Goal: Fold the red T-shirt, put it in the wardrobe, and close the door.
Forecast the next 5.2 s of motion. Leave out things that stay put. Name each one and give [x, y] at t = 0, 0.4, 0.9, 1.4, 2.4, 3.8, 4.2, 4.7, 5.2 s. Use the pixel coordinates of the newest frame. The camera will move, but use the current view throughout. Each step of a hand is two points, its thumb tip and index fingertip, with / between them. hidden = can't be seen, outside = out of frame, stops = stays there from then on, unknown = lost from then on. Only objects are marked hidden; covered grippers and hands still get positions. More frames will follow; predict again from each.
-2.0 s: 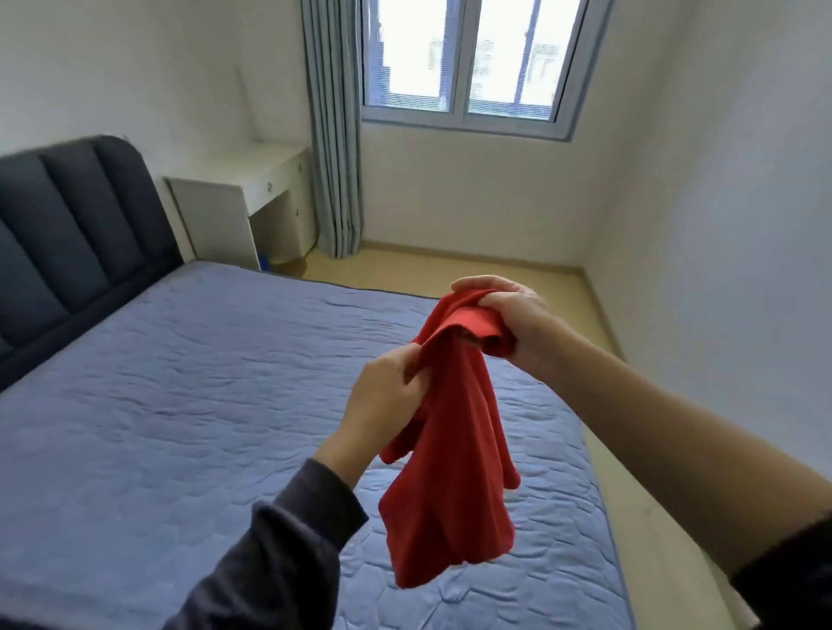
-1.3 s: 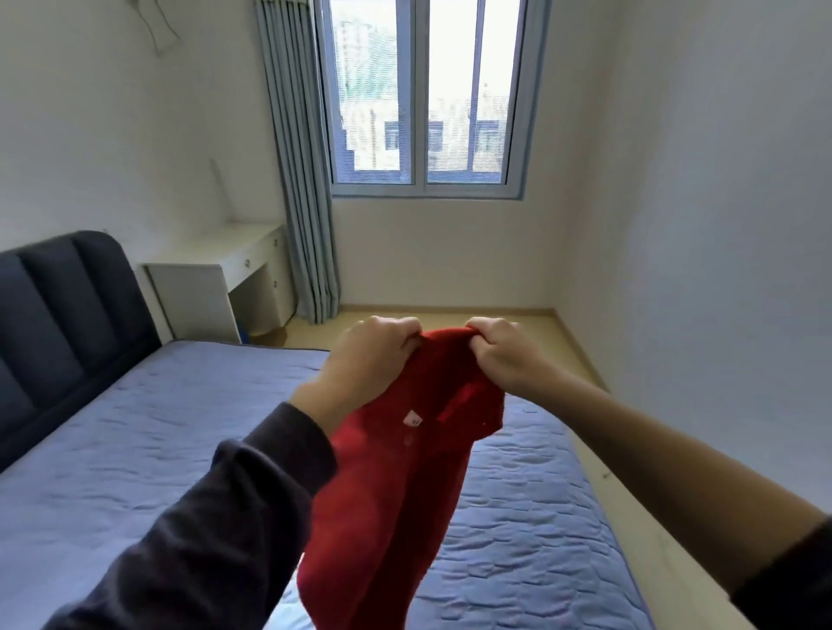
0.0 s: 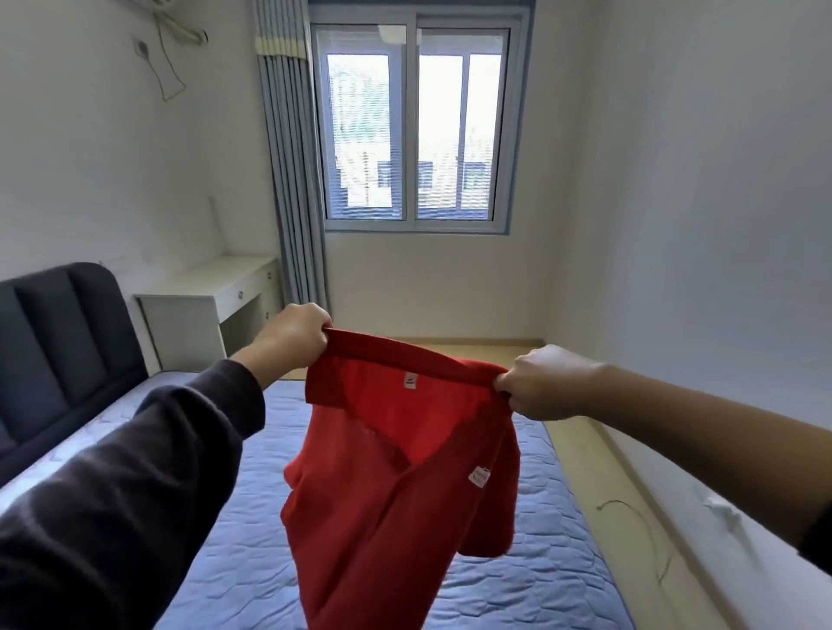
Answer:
red polo T-shirt: [397, 487] [415, 495] [422, 491] [397, 584] outside outside outside outside outside
left hand: [314, 330]/[330, 339] [309, 350]/[317, 370] [371, 347]/[386, 352] outside/[366, 625] outside outside outside [264, 583]/[259, 580] [287, 596]/[290, 583]
right hand: [508, 388]/[510, 393] [516, 382]/[501, 383] [491, 367]/[471, 360] outside/[458, 610] outside outside outside [384, 624]/[383, 588] outside/[347, 602]

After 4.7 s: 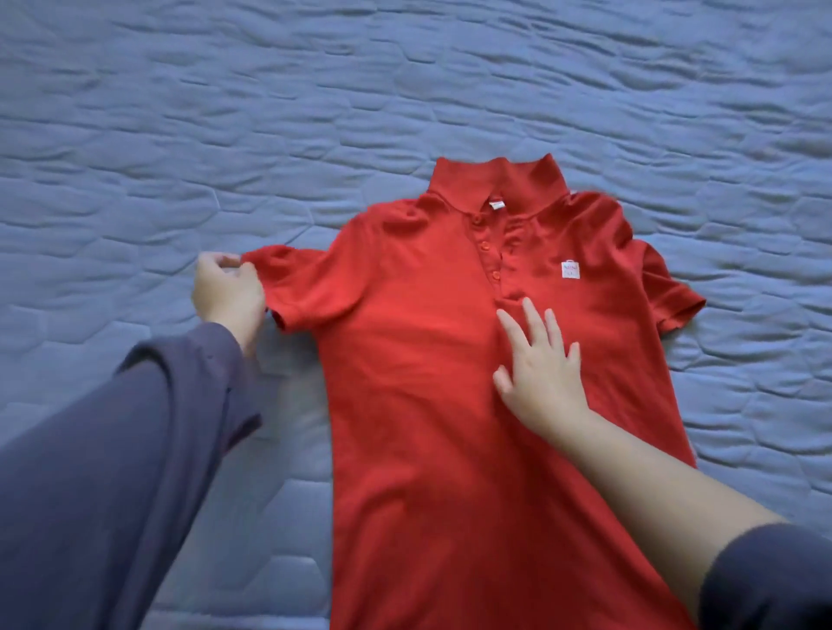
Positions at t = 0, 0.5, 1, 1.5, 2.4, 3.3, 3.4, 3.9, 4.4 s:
red polo T-shirt: [478, 422] [493, 438] [479, 441] [489, 436] [482, 426] [488, 407] [488, 409] [498, 415] [495, 407]
left hand: [246, 268]/[236, 260] [306, 289]/[309, 267] [267, 263]/[277, 293] [256, 291]/[265, 302] [252, 262]/[259, 268] [269, 323]/[246, 307] [360, 323]/[342, 284] [522, 335]/[507, 293] [519, 329]/[508, 289]
right hand: [501, 367]/[501, 307] [424, 361]/[424, 314] [408, 356]/[410, 307] [380, 351]/[373, 301] [326, 320]/[335, 274] [458, 324]/[456, 280] [559, 303]/[572, 261] [728, 277]/[720, 272] [692, 292]/[688, 298]

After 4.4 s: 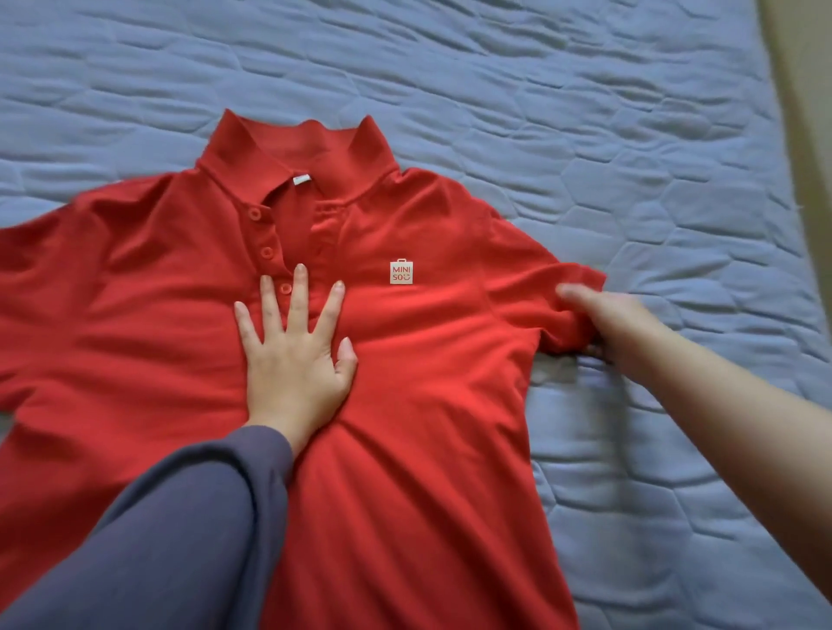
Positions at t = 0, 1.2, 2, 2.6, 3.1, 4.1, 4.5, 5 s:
red polo T-shirt: [318, 448] [282, 467] [270, 464] [310, 439] [298, 425] [321, 464] [313, 479] outside
left hand: [342, 341]/[333, 288] [314, 366]/[307, 297] [84, 332]/[115, 328] [196, 263]/[200, 206] [205, 135]/[190, 121] outside outside unknown
right hand: [556, 287]/[556, 295] [471, 211]/[448, 209] [340, 357]/[352, 301] [366, 300]/[370, 260] [333, 270]/[337, 264] outside outside outside

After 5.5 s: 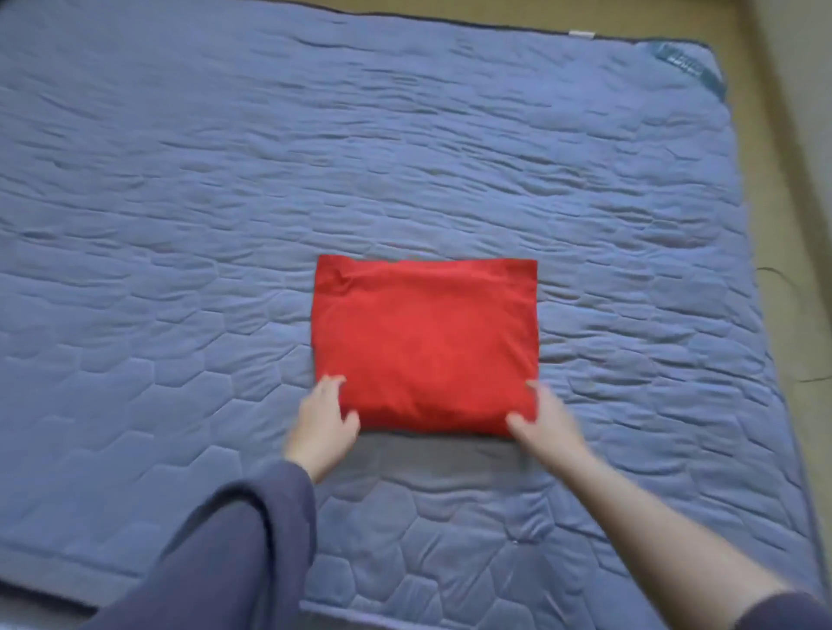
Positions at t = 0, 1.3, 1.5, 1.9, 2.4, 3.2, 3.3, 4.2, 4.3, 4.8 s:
red polo T-shirt: [426, 344] [428, 461] [426, 463] [427, 474] [423, 480] [428, 457] [425, 460] [411, 456] [413, 457] [378, 337]
left hand: [352, 414]/[340, 378] [318, 506]/[313, 524] [305, 517]/[304, 538] [309, 524]/[310, 532] [311, 443]/[308, 469] [395, 382]/[382, 342] [419, 407]/[415, 370] [419, 514]/[420, 515] [419, 522]/[418, 518] [300, 340]/[305, 335]
right hand: [507, 413]/[527, 380] [526, 526]/[539, 523] [539, 547]/[539, 559] [531, 565]/[529, 572] [543, 464]/[538, 473] [476, 388]/[488, 351] [438, 402]/[442, 365] [418, 375]/[434, 369] [425, 371]/[429, 365] [497, 245]/[494, 215]

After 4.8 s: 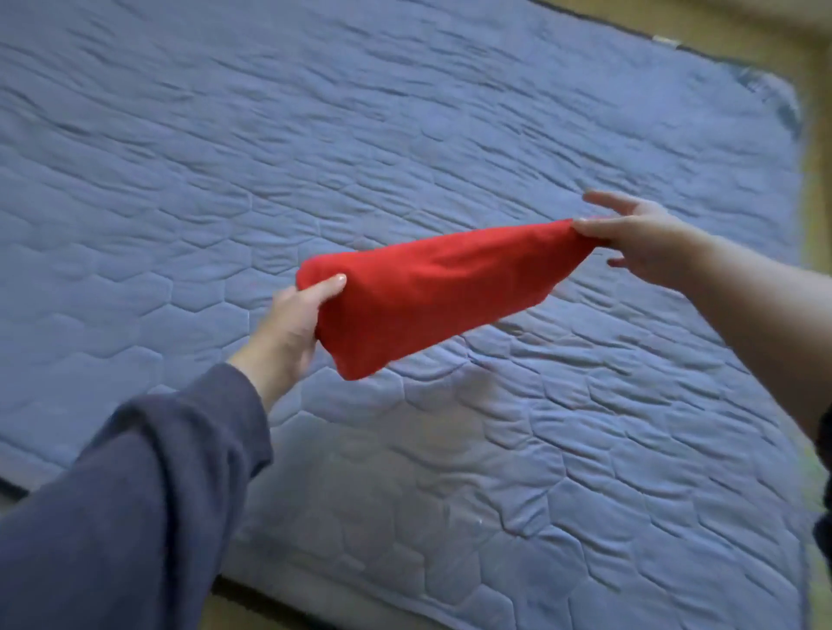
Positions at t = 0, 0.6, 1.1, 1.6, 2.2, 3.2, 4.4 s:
red polo T-shirt: [435, 288] [451, 455] [453, 448] [452, 439] [455, 437] [559, 587] hidden
left hand: [345, 279]/[351, 275] [334, 499]/[336, 508] [379, 395]/[370, 400] [433, 425]/[435, 384] [437, 420]/[440, 373] [438, 463]/[480, 318] unknown
right hand: [569, 222]/[570, 192] [549, 561]/[544, 551] [531, 435]/[543, 436] [461, 442]/[474, 403] [472, 452]/[474, 421] [631, 614]/[748, 444] unknown

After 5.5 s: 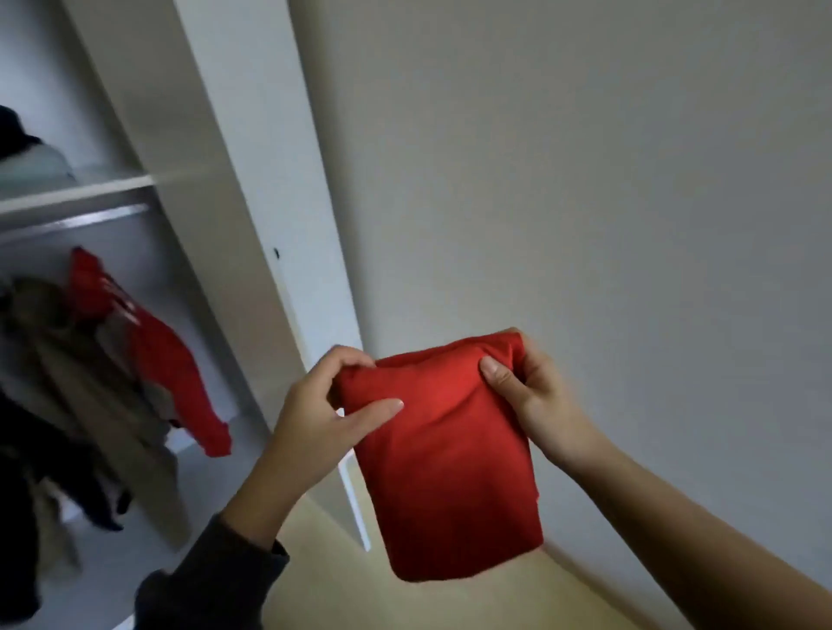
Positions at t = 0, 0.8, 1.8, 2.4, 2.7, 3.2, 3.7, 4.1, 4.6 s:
red polo T-shirt: [446, 455] [1, 384] outside outside outside outside outside outside outside
left hand: [408, 412]/[387, 371] outside outside outside outside outside outside outside unknown
right hand: [477, 358]/[472, 360] [3, 308]/[24, 293] outside outside outside outside outside outside outside

